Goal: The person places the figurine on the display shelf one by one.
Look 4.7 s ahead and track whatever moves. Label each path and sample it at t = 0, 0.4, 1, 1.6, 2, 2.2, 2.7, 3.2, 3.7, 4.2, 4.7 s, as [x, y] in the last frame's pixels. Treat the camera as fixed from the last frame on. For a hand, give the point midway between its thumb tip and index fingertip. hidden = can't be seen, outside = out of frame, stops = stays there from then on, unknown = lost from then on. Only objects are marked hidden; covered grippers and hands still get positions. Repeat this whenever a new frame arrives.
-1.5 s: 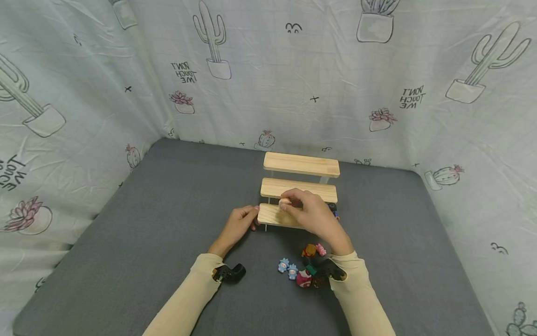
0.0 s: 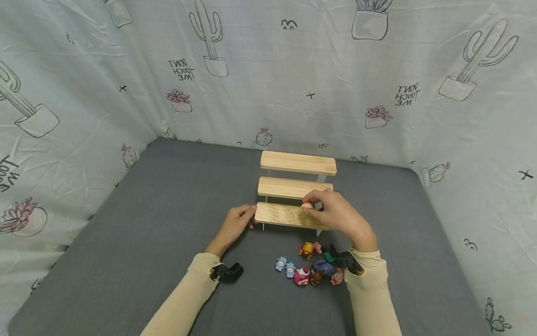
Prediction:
right hand: [302, 209] [302, 207] [300, 210] [299, 212] [299, 211] [298, 213] [297, 213] [295, 210] [286, 207] [275, 217] [263, 246]

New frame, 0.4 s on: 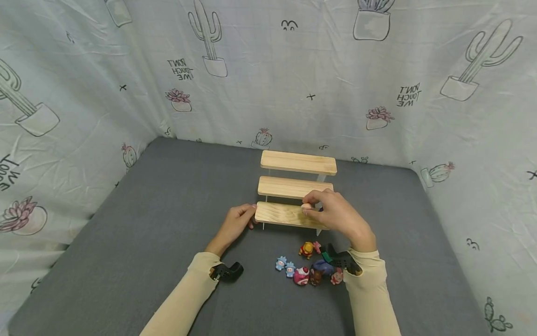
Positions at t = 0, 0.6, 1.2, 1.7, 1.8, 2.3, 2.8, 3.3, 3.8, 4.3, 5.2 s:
right hand: [301, 210] [299, 213] [298, 214] [298, 213] [297, 215] [296, 215] [294, 212] [284, 209] [274, 219] [262, 248] [262, 273]

